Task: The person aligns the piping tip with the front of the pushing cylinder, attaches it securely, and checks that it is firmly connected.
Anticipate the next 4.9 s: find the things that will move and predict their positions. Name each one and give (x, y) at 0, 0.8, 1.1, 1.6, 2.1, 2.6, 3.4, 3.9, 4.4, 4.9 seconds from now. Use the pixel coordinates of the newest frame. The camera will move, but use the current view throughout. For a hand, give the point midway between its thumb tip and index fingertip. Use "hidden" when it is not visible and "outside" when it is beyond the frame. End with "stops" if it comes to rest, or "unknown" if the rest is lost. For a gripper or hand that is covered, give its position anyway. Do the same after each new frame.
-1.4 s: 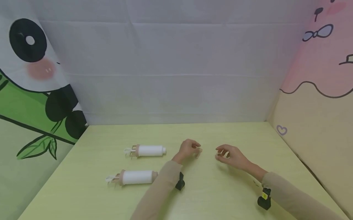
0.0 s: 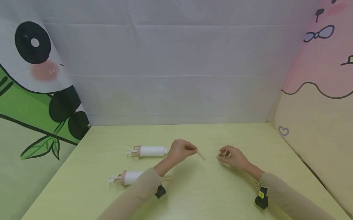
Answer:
slender beige piping tip: (200, 155) (186, 161) (184, 159) (184, 156) (186, 154) (192, 156) (196, 157) stops
beige screw-on collar ring: (221, 156) (219, 157) (216, 154) (199, 156) (192, 157) stops
left hand: (193, 149) (177, 157) (175, 155) (175, 153) (177, 152) (182, 155) (184, 158) (184, 159) (185, 159) (181, 158)
right hand: (214, 154) (212, 155) (209, 153) (194, 155) (188, 157) (188, 155) (186, 156) stops

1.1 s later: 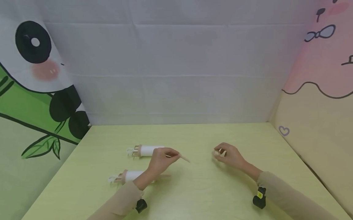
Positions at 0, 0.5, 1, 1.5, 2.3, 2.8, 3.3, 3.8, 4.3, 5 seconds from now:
slender beige piping tip: (184, 158) (185, 155) (186, 154) (193, 155) (196, 157) (197, 157) (198, 157) (198, 158) (200, 157) (201, 158)
beige screw-on collar ring: (216, 153) (200, 156) (193, 157) (193, 155) (191, 156) (192, 156) (192, 157) (192, 158) (194, 157) (195, 158)
left hand: (176, 155) (176, 153) (178, 152) (183, 155) (184, 158) (185, 158) (186, 158) (182, 157) (155, 139) (138, 148)
right hand: (209, 153) (195, 155) (189, 157) (188, 155) (186, 156) (186, 156) (187, 157) (187, 157) (188, 157) (190, 158)

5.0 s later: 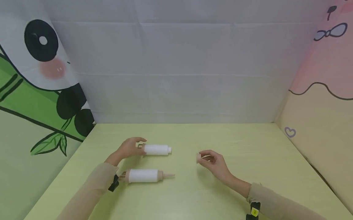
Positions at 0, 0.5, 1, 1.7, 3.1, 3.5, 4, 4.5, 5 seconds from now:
white icing syringe cylinder: (155, 150) (155, 149) (157, 149) (169, 150) (182, 157) stops
left hand: (142, 146) (143, 148) (145, 148) (155, 150) (166, 156) stops

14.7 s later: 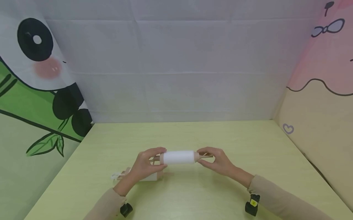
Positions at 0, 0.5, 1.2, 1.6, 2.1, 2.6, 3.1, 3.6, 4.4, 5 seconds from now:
white icing syringe cylinder: (177, 157) (177, 158) (176, 158) (176, 158) (176, 158) (176, 159) (177, 159) (175, 157) (157, 148) (153, 151)
slender beige piping tip: (206, 156) (205, 157) (205, 158) (205, 158) (204, 157) (205, 158) (206, 159) (203, 158) (180, 148) (176, 152)
beige screw-on collar ring: (196, 156) (196, 157) (196, 158) (195, 157) (195, 157) (196, 158) (196, 159) (194, 157) (173, 148) (169, 151)
left hand: (161, 159) (160, 160) (160, 160) (160, 160) (160, 160) (160, 160) (161, 160) (159, 157) (143, 148) (141, 150)

